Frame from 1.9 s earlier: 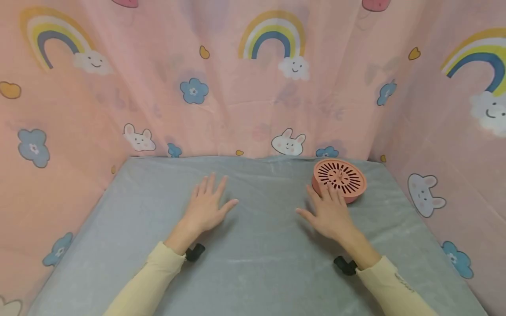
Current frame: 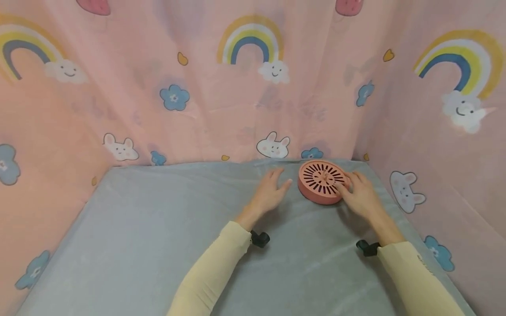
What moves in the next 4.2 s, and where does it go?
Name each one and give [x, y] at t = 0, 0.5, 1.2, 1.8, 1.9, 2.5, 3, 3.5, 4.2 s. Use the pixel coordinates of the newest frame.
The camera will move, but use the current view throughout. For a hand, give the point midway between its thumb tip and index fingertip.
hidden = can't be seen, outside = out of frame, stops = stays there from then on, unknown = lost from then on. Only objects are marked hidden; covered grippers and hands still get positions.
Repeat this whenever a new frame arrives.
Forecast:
round pink mosquito coil holder base: [323, 188] [323, 188] [323, 188] [317, 187] [314, 186] [287, 183] [264, 185] [250, 193] [241, 203]
round pink slotted lid: [323, 177] [323, 177] [323, 177] [317, 176] [314, 176] [287, 172] [264, 175] [249, 183] [241, 193]
left hand: [294, 173] [305, 174] [313, 176] [305, 175] [302, 175] [275, 172] [253, 175] [238, 183] [229, 192]
right hand: [347, 177] [348, 176] [346, 178] [341, 176] [338, 176] [311, 174] [288, 176] [273, 183] [263, 194]

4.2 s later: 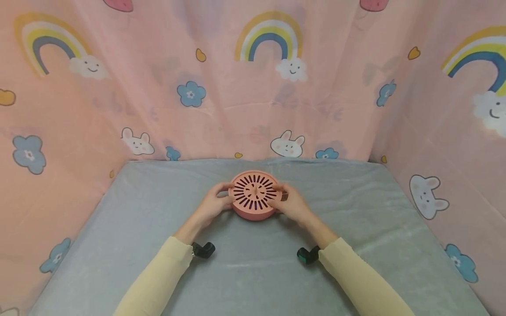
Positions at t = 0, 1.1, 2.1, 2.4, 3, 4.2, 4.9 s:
round pink slotted lid: [255, 191] [254, 192] [254, 192] [253, 192] [254, 192] [275, 180] [295, 173]
right hand: [277, 193] [279, 193] [265, 184] [261, 184] [258, 184] [282, 172] [301, 164]

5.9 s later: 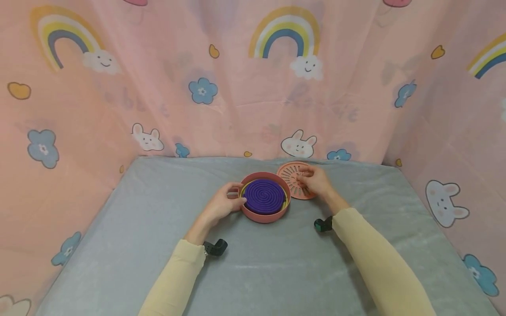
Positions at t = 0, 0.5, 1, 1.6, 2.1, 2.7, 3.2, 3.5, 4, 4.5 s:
right hand: [305, 172] [313, 171] [299, 171] [274, 176] [264, 181] [262, 186] [264, 182] [267, 181] [270, 179] [275, 174]

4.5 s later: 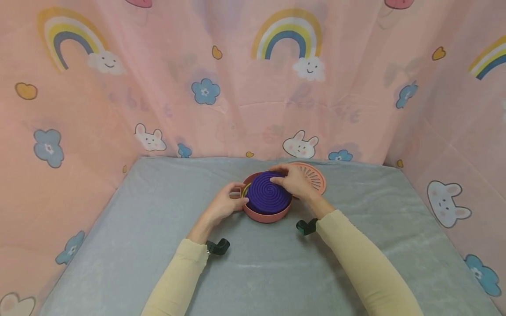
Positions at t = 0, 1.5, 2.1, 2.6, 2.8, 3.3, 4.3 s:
purple spiral mosquito coil: [270, 191] [330, 191] [351, 186] [348, 187] [348, 188] stops
right hand: [277, 174] [338, 173] [360, 171] [360, 173] [359, 177] [362, 176] [314, 173]

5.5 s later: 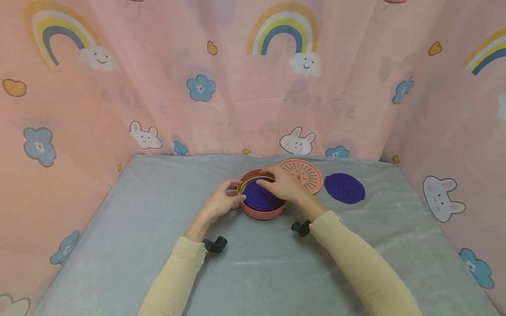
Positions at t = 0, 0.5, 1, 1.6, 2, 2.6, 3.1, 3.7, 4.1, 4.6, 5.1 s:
purple spiral mosquito coil: [263, 193] [263, 193] [263, 193] [264, 191] [265, 191] [266, 190] [273, 186] [298, 185] [323, 186] [354, 189] [381, 193]
right hand: [265, 176] [260, 180] [260, 183] [264, 179] [269, 177] [271, 174] [279, 169] [303, 167] [331, 167] [363, 171] [391, 177]

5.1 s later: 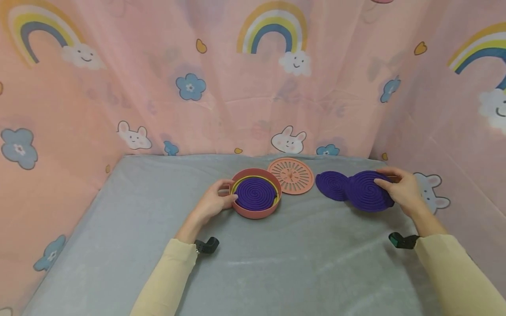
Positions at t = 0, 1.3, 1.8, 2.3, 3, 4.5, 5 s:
purple spiral mosquito coil: [370, 190] [377, 203] stops
right hand: [380, 174] [383, 185] [362, 179] [328, 177] [293, 178] [253, 176] [253, 180]

